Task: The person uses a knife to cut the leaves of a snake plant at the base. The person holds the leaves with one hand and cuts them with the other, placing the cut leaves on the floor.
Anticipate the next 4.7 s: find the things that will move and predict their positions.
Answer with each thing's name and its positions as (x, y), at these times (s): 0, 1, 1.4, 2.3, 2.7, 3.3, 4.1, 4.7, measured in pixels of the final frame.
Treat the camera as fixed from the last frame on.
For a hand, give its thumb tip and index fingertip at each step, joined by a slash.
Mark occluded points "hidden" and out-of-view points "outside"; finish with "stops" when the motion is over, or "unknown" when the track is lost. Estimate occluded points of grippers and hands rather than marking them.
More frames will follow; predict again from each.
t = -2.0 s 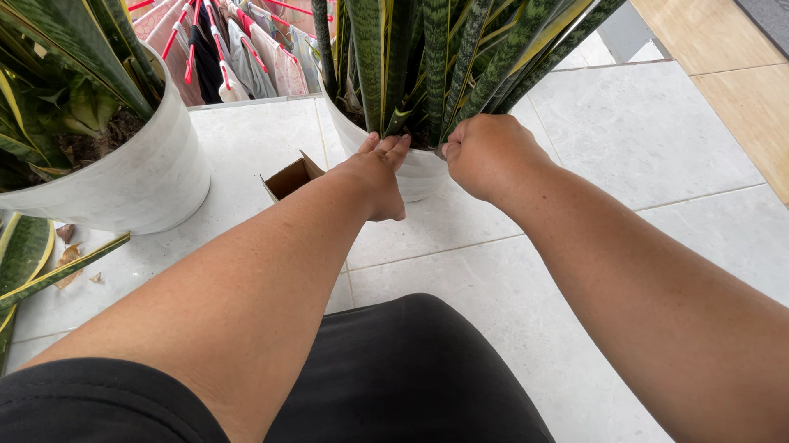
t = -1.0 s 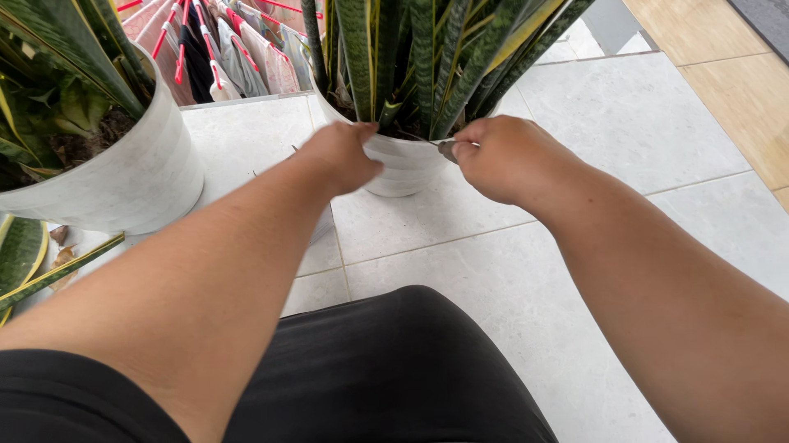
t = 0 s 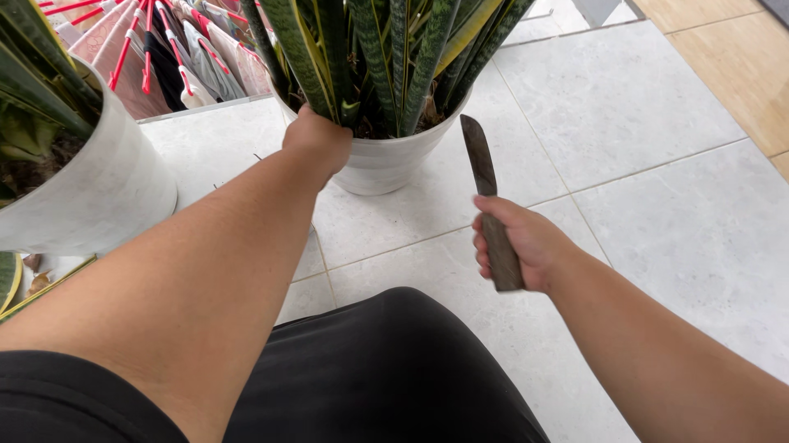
dark knife with wooden handle: (489, 203) (481, 106) (435, 137) (488, 123) (446, 196) (411, 167) (380, 101) (353, 126)
snake plant in white pot: (376, 127) (381, 118) (384, 117) (391, 116) (400, 108) stops
left hand: (353, 131)/(320, 108) (391, 135)/(355, 137) (380, 140)/(350, 133) (401, 142)/(378, 135) outside outside outside/(351, 6) (314, 24)/(324, 24)
right hand: (477, 201)/(481, 225) (460, 89)/(454, 113) (417, 115)/(409, 138) (464, 114)/(467, 140) (438, 206)/(437, 214) (407, 187)/(406, 187) (372, 100)/(377, 106) (349, 124)/(350, 129)

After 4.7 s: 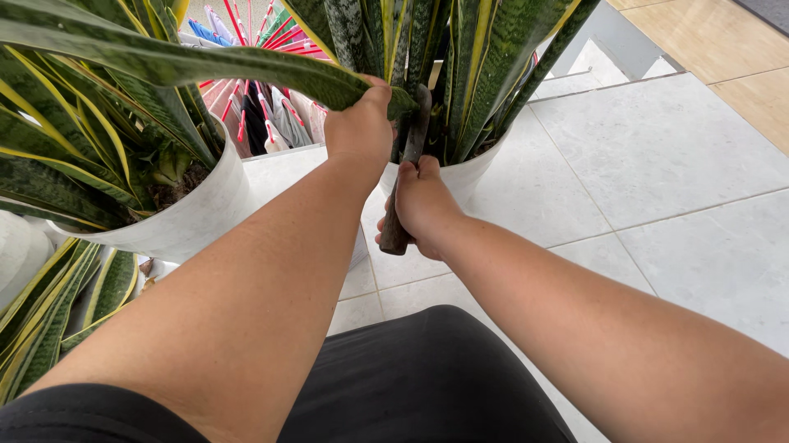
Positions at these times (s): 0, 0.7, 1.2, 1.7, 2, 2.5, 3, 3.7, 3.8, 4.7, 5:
dark knife with wooden handle: (408, 166) (375, 211) (197, 322) (142, 333) (205, 307) (399, 215) (529, 146) (498, 138) (494, 149) (468, 187) (456, 177)
broad green snake plant leaf: (191, 64) (71, 173) outside outside outside hidden hidden hidden hidden hidden hidden
long yellow-edged snake plant leaf: hidden hidden hidden hidden hidden hidden outside outside outside (384, 8) (327, 12)
left hand: (382, 87)/(389, 87) (298, 150)/(284, 133) (70, 333)/(103, 325) outside/(16, 319) (138, 264)/(135, 279) (332, 113)/(319, 103) outside outside outside (462, 101)/(446, 122) (459, 105)/(439, 120)
right hand: (405, 164)/(404, 169) (366, 216)/(371, 218) (183, 324)/(195, 317) (126, 343)/(136, 333) (192, 321)/(198, 304) (383, 229)/(390, 208) (509, 171)/(528, 135) (488, 143)/(489, 127) (486, 146)/(488, 141) (456, 185)/(459, 201) (442, 175)/(448, 186)

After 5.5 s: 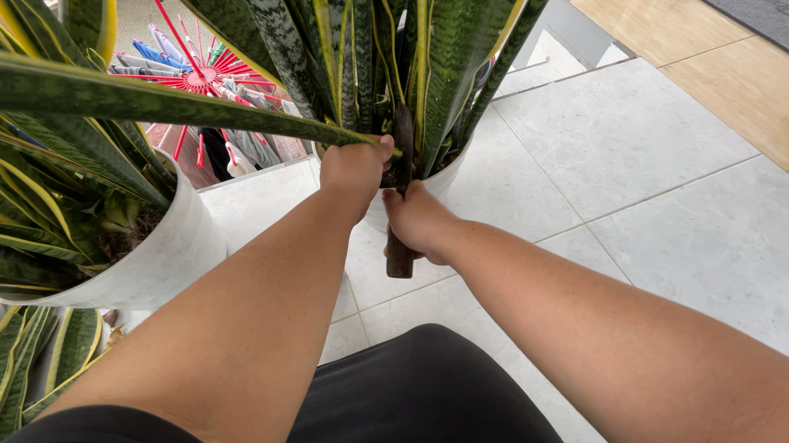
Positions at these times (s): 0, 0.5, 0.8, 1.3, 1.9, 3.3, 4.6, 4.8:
dark knife with wooden handle: (401, 191) (400, 200) (396, 208) (397, 203) (399, 203) (388, 248) (129, 389) (102, 416)
long yellow-edged snake plant leaf: (173, 105) (176, 136) (181, 161) (179, 115) (188, 95) (137, 192) outside outside
left hand: (389, 139)/(393, 144) (391, 144)/(388, 147) (391, 148)/(389, 152) (389, 145)/(390, 146) (392, 151)/(390, 154) (395, 182)/(393, 180) outside outside
right hand: (385, 190)/(392, 201) (382, 201)/(391, 209) (379, 208)/(391, 218) (381, 205)/(389, 213) (384, 207)/(390, 216) (366, 218)/(367, 227) (102, 409)/(148, 401) (76, 441)/(118, 424)

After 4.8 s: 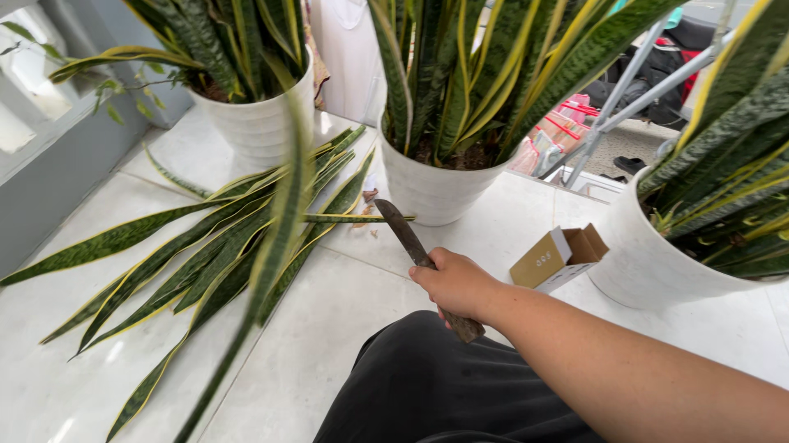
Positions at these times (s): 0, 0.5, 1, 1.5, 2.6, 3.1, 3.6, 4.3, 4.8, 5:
dark knife with wooden handle: (427, 267) (373, 257) (445, 250) (675, 261) (750, 271) (743, 272) (715, 256) (738, 269) (744, 273) (737, 267)
long yellow-edged snake plant leaf: (277, 246) (293, 227) (293, 227) (293, 227) hidden hidden hidden hidden hidden hidden
left hand: (166, 417)/(151, 423) (174, 334)/(142, 294) (374, 248)/(340, 173) (570, 273)/(567, 206) (663, 309)/(679, 258) (657, 304)/(685, 254) (652, 290)/(689, 252) stops
right hand: (412, 270)/(423, 279) (367, 274)/(366, 267) (441, 267)/(439, 247) (675, 290)/(667, 256) (757, 281)/(752, 269) (748, 277)/(750, 273) (720, 258)/(723, 260) (751, 278)/(747, 272) (762, 283)/(760, 279) (749, 276)/(746, 275)

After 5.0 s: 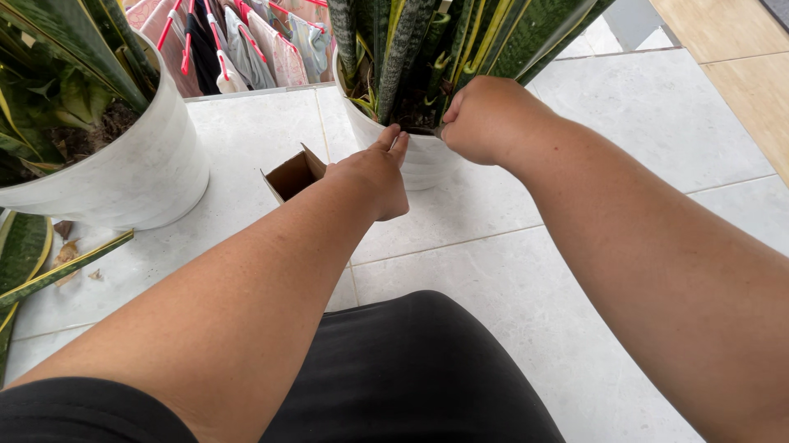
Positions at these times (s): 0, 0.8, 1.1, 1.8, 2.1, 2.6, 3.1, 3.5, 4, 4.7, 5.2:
dark knife with wooden handle: (439, 129) (453, 137) (463, 140) (458, 132) (467, 166) (456, 164) (484, 167) (516, 154) (535, 169) (487, 190) (514, 153)
snake plant in white pot: (415, 121) (415, 121) (415, 121) (415, 121) (415, 121) (421, 130) (426, 134) (446, 127) (461, 130) (447, 137) (429, 127)
left hand: (373, 201)/(400, 132) (378, 202)/(397, 132) (377, 203)/(396, 132) (393, 202)/(399, 133) (343, 119)/(343, 99) (354, 124)/(351, 107) (376, 145)/(371, 136) (438, 169)/(436, 159) (473, 168)/(465, 158) (383, 134)/(383, 124) (421, 154)/(409, 143)
right hand: (449, 137)/(452, 133) (463, 144)/(455, 136) (467, 147)/(470, 138) (465, 140)/(473, 132) (473, 186)/(477, 187) (451, 176)/(454, 151) (485, 185)/(485, 147) (520, 174)/(524, 128) (531, 190)/(539, 174) (488, 161)/(478, 175) (510, 137)/(501, 139)

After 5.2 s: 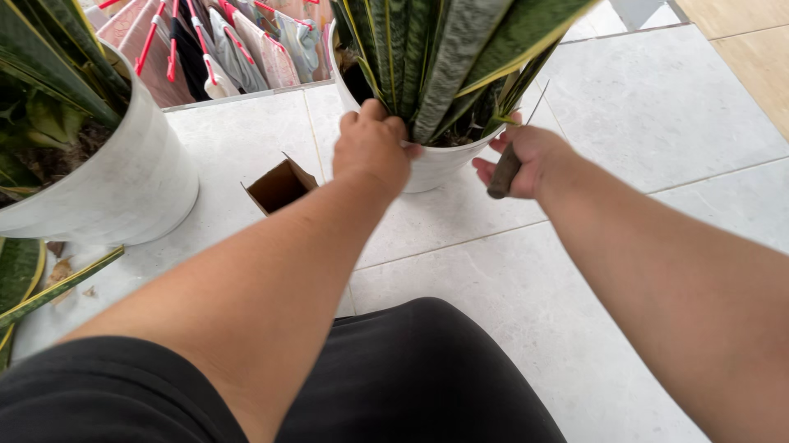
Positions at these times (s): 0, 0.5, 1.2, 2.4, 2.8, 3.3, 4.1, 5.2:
dark knife with wooden handle: (515, 144) (489, 150) (527, 110) (558, 86) (529, 162) (521, 130) (432, 105) (439, 114)
left hand: (416, 151)/(403, 140) (364, 114)/(363, 97) (453, 154)/(430, 132) (418, 178)/(409, 116) (409, 203)/(399, 123) (396, 214)/(368, 142) (392, 214)/(364, 149) (380, 211)/(348, 154)
right hand: (510, 129)/(501, 130) (486, 123)/(472, 147) (508, 104)/(504, 110) (542, 95)/(530, 99) (513, 163)/(519, 157) (555, 144)/(547, 132) (444, 101)/(445, 109) (454, 104)/(447, 107)

